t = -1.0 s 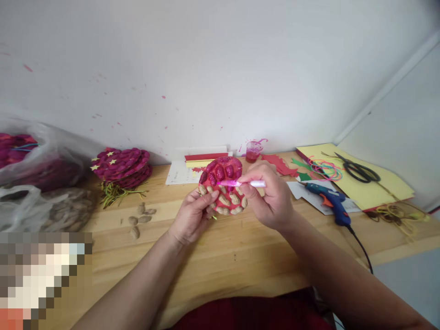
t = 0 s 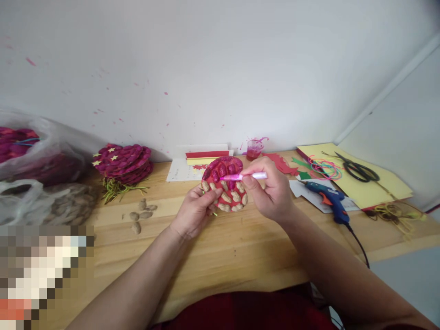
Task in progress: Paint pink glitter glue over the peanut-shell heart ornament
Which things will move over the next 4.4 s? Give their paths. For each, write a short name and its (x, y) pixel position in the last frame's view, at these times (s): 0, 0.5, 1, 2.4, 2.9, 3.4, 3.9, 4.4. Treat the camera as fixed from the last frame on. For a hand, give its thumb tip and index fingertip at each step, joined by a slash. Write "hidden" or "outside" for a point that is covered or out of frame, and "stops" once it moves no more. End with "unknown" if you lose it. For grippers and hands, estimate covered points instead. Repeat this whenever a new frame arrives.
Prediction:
pink and white paintbrush: (245, 176) (246, 175) (242, 180) (239, 181) (246, 174) (269, 136) (264, 138) (268, 138)
left hand: (227, 190)/(222, 188) (229, 192)/(222, 193) (228, 189)/(223, 188) (227, 194)/(223, 194) (227, 194)/(224, 195) (223, 183)/(213, 191) (222, 184)/(214, 191) (226, 186)/(216, 188)
right hand: (245, 178)/(244, 178) (246, 177)/(245, 176) (242, 181)/(240, 181) (240, 181)/(239, 183) (248, 173)/(247, 174) (270, 129)/(271, 133) (261, 135)/(264, 139) (267, 133)/(269, 137)

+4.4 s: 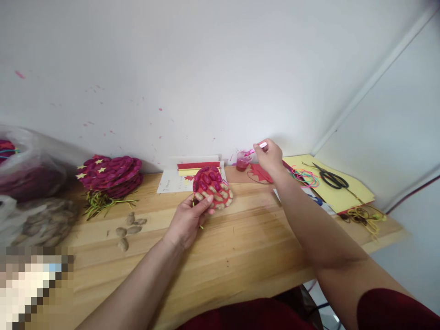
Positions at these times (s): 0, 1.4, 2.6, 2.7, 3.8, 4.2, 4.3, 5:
pink and white paintbrush: (255, 149) (232, 190) (229, 193) (227, 193) (231, 190) (232, 189) (231, 190) (227, 197)
left hand: (218, 196)/(208, 198) (214, 202)/(213, 203) (212, 206)/(214, 208) (212, 206)/(213, 208) (210, 196)/(201, 202) (210, 196)/(199, 202) (210, 196)/(199, 201) (212, 200)/(209, 206)
right hand: (254, 145)/(256, 149) (231, 188)/(232, 191) (226, 191)/(227, 194) (226, 192)/(227, 195) (230, 188)/(231, 191) (232, 187)/(232, 190) (231, 188)/(232, 190) (224, 198)/(224, 201)

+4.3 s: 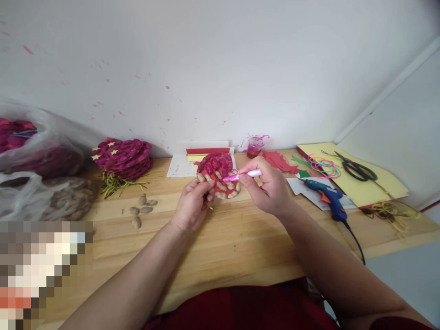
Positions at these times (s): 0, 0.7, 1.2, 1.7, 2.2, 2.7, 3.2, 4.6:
peanut-shell heart ornament: (218, 177) (218, 177) (218, 177) (221, 179) (218, 177) (217, 177) (220, 177) (229, 181)
pink and white paintbrush: (241, 176) (238, 183) (236, 185) (237, 184) (233, 188) (235, 186) (245, 177) (255, 167)
left hand: (219, 181)/(208, 187) (221, 186)/(217, 192) (221, 186)/(217, 190) (223, 190)/(223, 192) (221, 187)/(218, 192) (221, 184)/(212, 190) (218, 182)/(204, 190) (227, 188)/(212, 195)
right hand: (242, 174)/(243, 176) (234, 184)/(233, 187) (231, 185)/(234, 189) (232, 186)/(234, 189) (228, 191)/(231, 194) (231, 190)/(232, 192) (244, 176)/(244, 179) (256, 162)/(256, 167)

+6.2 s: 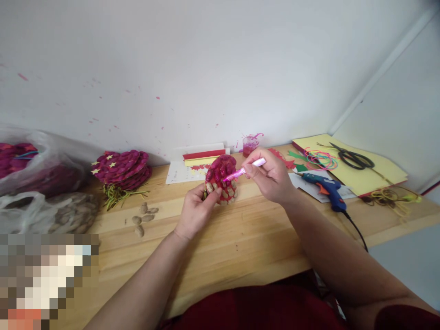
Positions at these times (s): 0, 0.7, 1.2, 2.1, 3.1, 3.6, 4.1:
peanut-shell heart ornament: (222, 179) (222, 178) (222, 175) (211, 167) (209, 170) (208, 168) (219, 170)
pink and white paintbrush: (244, 171) (246, 168) (245, 168) (244, 165) (257, 135) (267, 127) (249, 164)
left hand: (223, 188)/(222, 196) (223, 188)/(222, 195) (221, 187)/(213, 199) (213, 179)/(206, 187) (213, 177)/(208, 187) (213, 177)/(208, 186) (220, 183)/(217, 191)
right hand: (244, 165)/(246, 169) (245, 163)/(246, 167) (246, 166)/(246, 169) (249, 163)/(248, 164) (255, 129)/(258, 132) (266, 122)/(269, 127) (254, 157)/(254, 163)

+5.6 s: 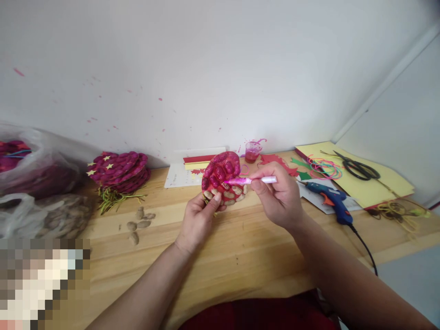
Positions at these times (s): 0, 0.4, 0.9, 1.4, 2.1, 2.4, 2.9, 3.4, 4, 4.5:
left hand: (224, 194)/(224, 196) (224, 193)/(223, 195) (223, 192)/(222, 194) (222, 192)/(222, 195) (223, 192)/(220, 193) (220, 191)/(218, 191) (222, 193)/(217, 202) (221, 194)/(217, 199) (220, 193)/(216, 198) (218, 190)/(214, 196)

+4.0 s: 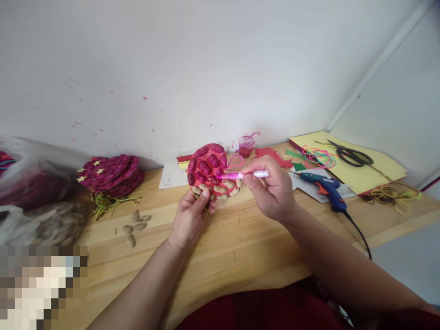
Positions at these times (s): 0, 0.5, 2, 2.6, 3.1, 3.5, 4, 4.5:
right hand: (245, 175)/(244, 176) (242, 178)/(241, 178) (243, 181)/(242, 180) (241, 183)/(240, 182) stops

